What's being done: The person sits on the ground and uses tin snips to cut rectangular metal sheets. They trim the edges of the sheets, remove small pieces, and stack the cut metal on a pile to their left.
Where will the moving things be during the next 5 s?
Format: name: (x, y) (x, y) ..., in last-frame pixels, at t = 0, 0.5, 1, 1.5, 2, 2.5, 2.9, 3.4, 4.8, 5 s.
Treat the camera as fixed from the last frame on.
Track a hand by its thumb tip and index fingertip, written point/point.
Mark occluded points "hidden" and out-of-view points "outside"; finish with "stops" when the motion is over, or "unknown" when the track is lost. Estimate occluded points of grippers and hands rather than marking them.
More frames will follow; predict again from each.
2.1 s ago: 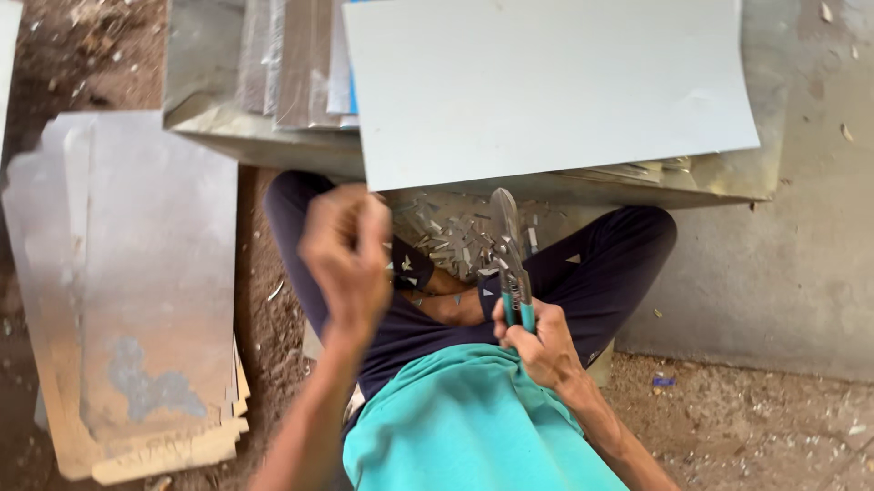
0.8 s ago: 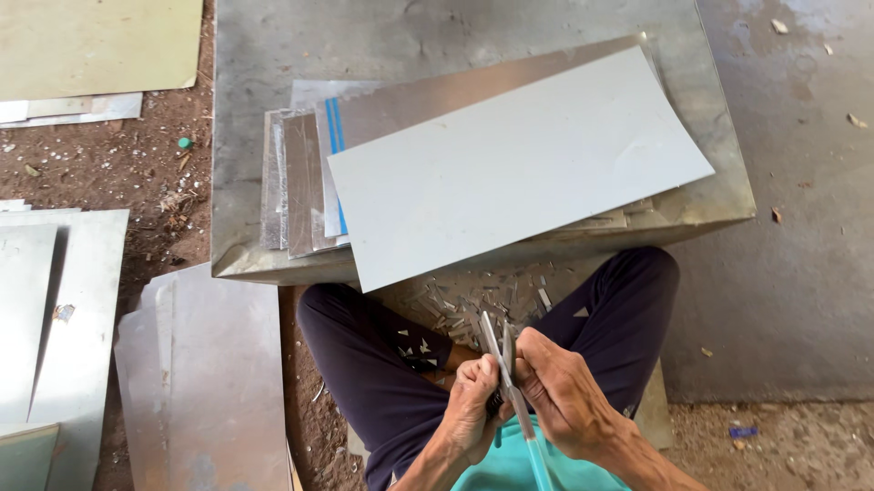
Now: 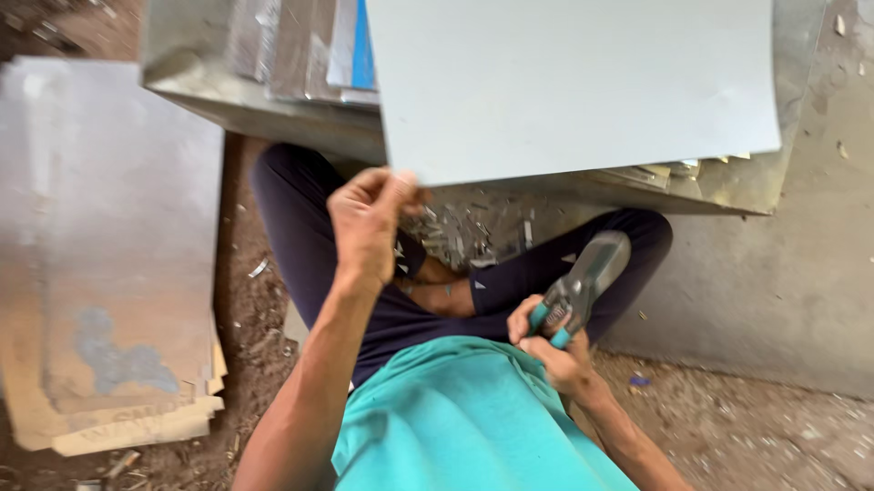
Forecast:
tin snips with teal handles: (574, 293) (500, 269) (494, 270) (537, 284) (536, 279) (543, 265) (539, 265) (546, 279) (502, 260) (507, 261)
pale grey metal sheet: (574, 75) (584, 117) (567, 134) (458, 148) (465, 161) (465, 155) (454, 142) (430, 148) (464, 153) (464, 151)
left hand: (405, 173)/(410, 173) (448, 194)/(451, 170) (432, 139)/(417, 184) (521, 207)/(528, 213) (534, 216)/(537, 217) (532, 215)/(532, 218) (508, 209)/(504, 206) (470, 208)/(452, 197) (457, 213)/(440, 181) (460, 215)/(443, 181)
right hand: (527, 338)/(522, 320) (499, 337)/(483, 309) (499, 326)/(495, 324) (523, 345)/(508, 312) (520, 335)/(509, 301) (521, 322)/(510, 306) (524, 297)/(525, 298) (550, 332)/(543, 326) (511, 324)/(498, 295) (516, 316)/(511, 311)

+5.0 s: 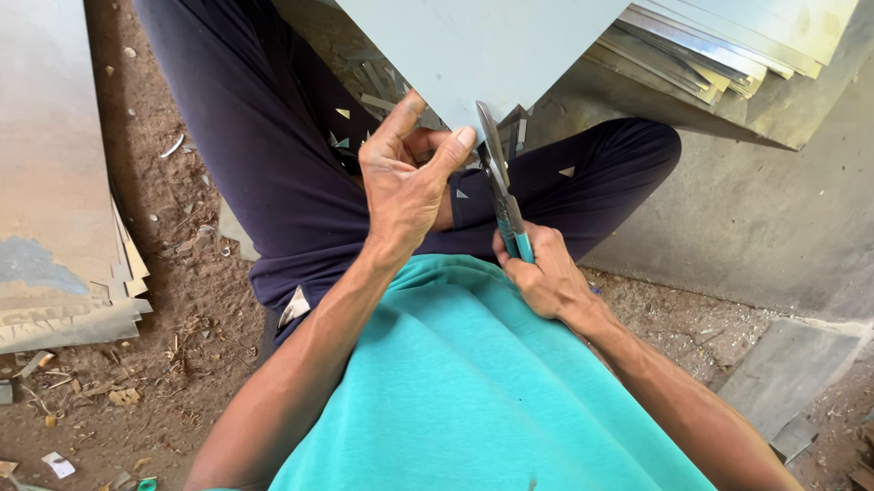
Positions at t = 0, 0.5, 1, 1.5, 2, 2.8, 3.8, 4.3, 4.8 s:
tin snips with teal handles: (503, 194) (545, 232) (556, 234) (557, 236) (554, 240) (530, 240) (459, 200) (500, 227) (474, 190)
pale grey metal sheet: (478, 38) (490, 28) (525, 17) (551, 48) (551, 54) (558, 46) (606, 14) outside outside
left hand: (469, 135)/(446, 82) (476, 151)/(478, 96) (531, 136)/(530, 135) (584, 162)/(588, 162) (586, 165)/(579, 157) (455, 101)/(444, 86) (458, 102)/(436, 67) (609, 155)/(577, 136) (356, 50)/(351, 36)
right hand: (508, 259)/(499, 251) (529, 305)/(515, 276) (524, 301)/(512, 264) (532, 298)/(520, 263) (526, 293)/(515, 274) (517, 306)/(505, 276) (487, 268)/(480, 265) (491, 281)/(486, 277) (507, 261)/(488, 244)

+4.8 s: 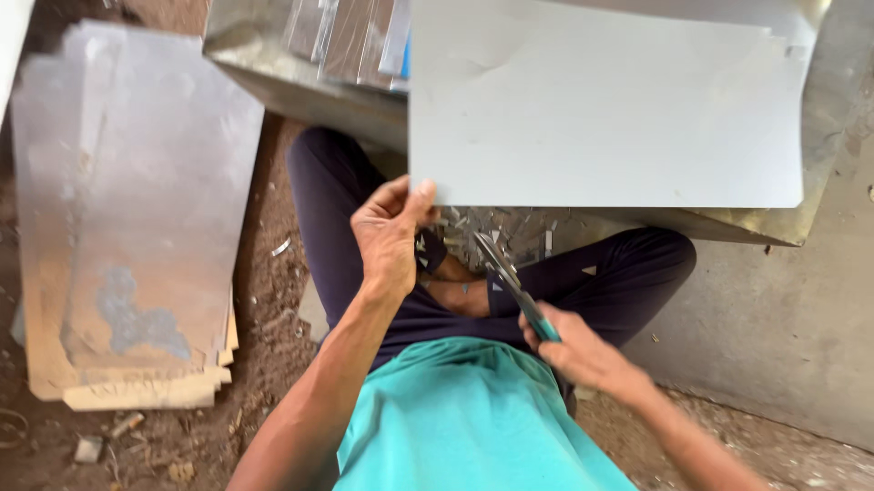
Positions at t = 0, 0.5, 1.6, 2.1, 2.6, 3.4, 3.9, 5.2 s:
tin snips with teal handles: (513, 284) (499, 252) (556, 310) (535, 284) (535, 283) (533, 282) (578, 326) (535, 281)
pale grey metal sheet: (604, 106) (583, 106) (574, 140) (590, 166) (587, 171) (585, 176) (571, 161) (525, 155)
left hand: (421, 185)/(420, 177) (418, 214)/(388, 207) (534, 209)/(533, 215) (496, 208)/(499, 205) (494, 210)/(498, 204) (489, 211)/(490, 205) (546, 202)/(537, 233) (499, 237)/(481, 190)
right hand: (544, 347)/(528, 331) (544, 300)/(520, 288) (564, 368)/(555, 353) (548, 346)/(536, 332) (555, 345)/(545, 340) (556, 337)/(553, 341) (583, 389)/(569, 365) (554, 350)/(528, 311)

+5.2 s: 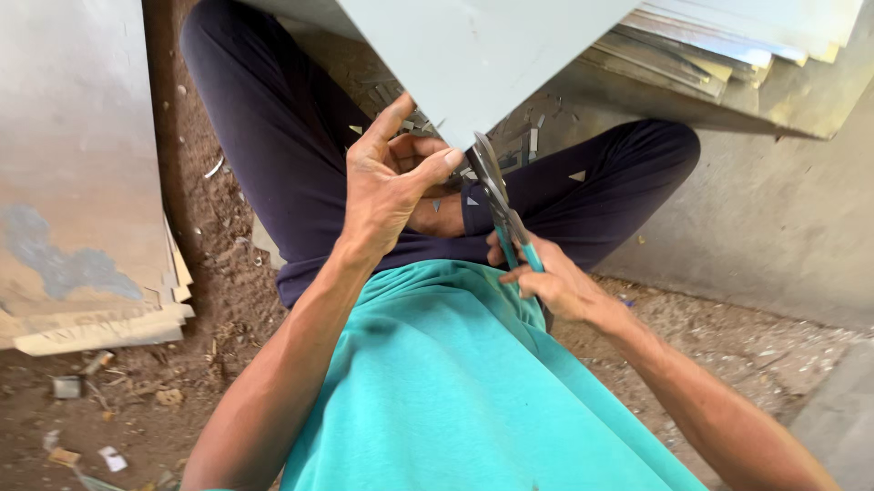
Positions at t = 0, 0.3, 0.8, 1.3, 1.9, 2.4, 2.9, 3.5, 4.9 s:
tin snips with teal handles: (501, 207) (495, 198) (500, 201) (543, 217) (567, 236) (550, 233) (518, 240) (544, 250) (309, 224)
pale grey metal sheet: (478, 48) (480, 52) (481, 58) (478, 24) outside outside outside outside outside
left hand: (452, 164)/(425, 101) (449, 156)/(421, 91) (451, 160)/(422, 95) (478, 101)/(481, 105) (593, 165)/(597, 167) (568, 174)/(570, 169) (551, 166)/(514, 131) (559, 182)/(544, 176) unknown
right hand: (523, 285)/(495, 242) (527, 273)/(494, 229) (532, 264)/(521, 259) (535, 280)/(532, 278) (535, 291)/(530, 253) (526, 283)/(520, 280) (515, 296)/(510, 288) (520, 294)/(513, 283) (344, 286)/(323, 270)

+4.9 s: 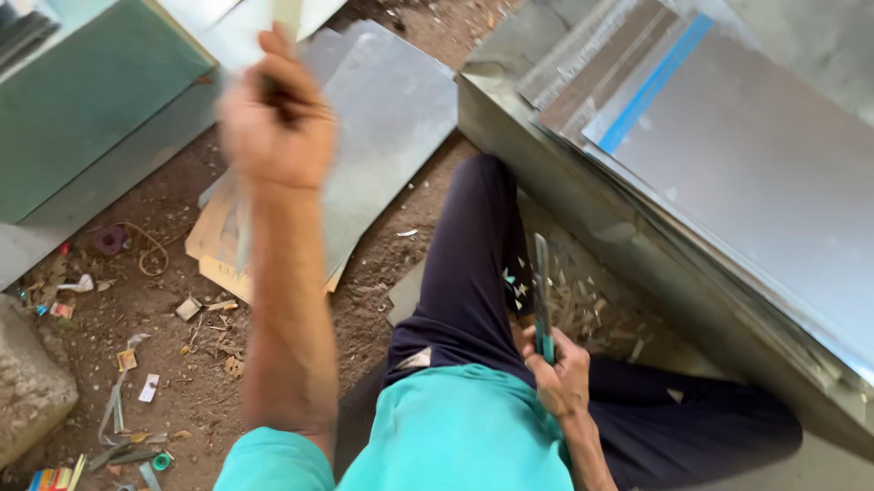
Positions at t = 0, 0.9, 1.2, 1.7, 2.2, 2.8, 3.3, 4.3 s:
tin snips with teal handles: (542, 303) (560, 320) (611, 354) (581, 329) (592, 328) (630, 382) (648, 395) (652, 389)
pale grey metal sheet: (348, 150) (314, 163) stops
metal sheet with blue stripe: (772, 184) (772, 184) (767, 207) (742, 267) (740, 288) (618, 251) (578, 259) (590, 271)
left hand: (256, 52)/(273, 24) (598, 137)/(595, 106) (592, 180)/(581, 165) (578, 242)/(578, 242) (586, 244)/(586, 243) (626, 281)/(613, 304) (672, 343)/(673, 343) (672, 346)/(667, 355)
right hand: (533, 354)/(527, 335) (542, 370)/(537, 353) (578, 391)/(573, 380) (558, 377)/(553, 355) (573, 378)/(567, 361) (601, 421)/(600, 395) (614, 419)/(613, 395) (603, 411)/(596, 400)

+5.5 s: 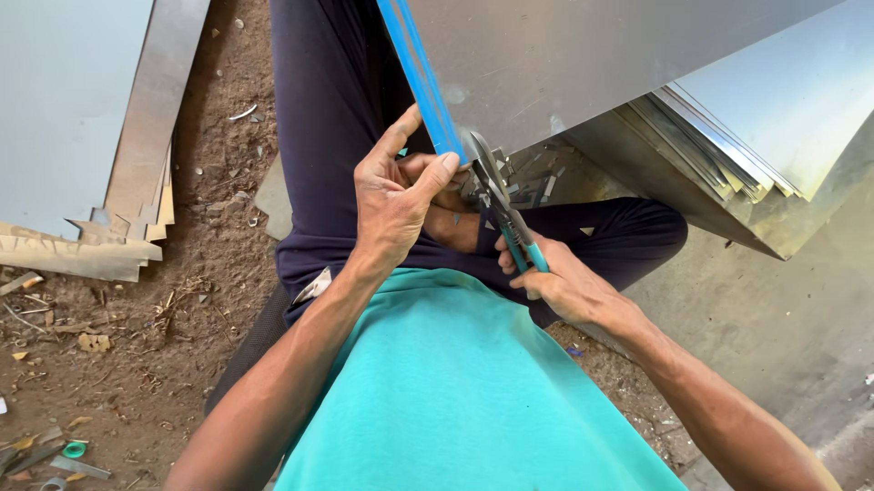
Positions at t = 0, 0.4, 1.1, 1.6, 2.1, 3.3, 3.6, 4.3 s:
tin snips with teal handles: (504, 209) (509, 205) (527, 225) (536, 261) (580, 296) (585, 294) (596, 303) (582, 304)
metal sheet with blue stripe: (574, 48) (575, 51) (561, 79) (583, 59) (621, 69) (646, 130) (635, 133) (670, 143)
left hand: (454, 159)/(430, 104) (450, 164)/(432, 111) (515, 164)/(502, 118) (527, 186)/(522, 155) (544, 199)/(539, 190) (633, 240)/(629, 242) (632, 239)/(626, 236) (585, 196)/(580, 185)
right hand: (517, 283)/(502, 255) (534, 270)/(531, 265) (526, 296)/(510, 269) (528, 329)/(515, 317) (544, 340)/(535, 329) (560, 340)/(548, 335) (565, 351)/(560, 330) (556, 355)/(549, 330)

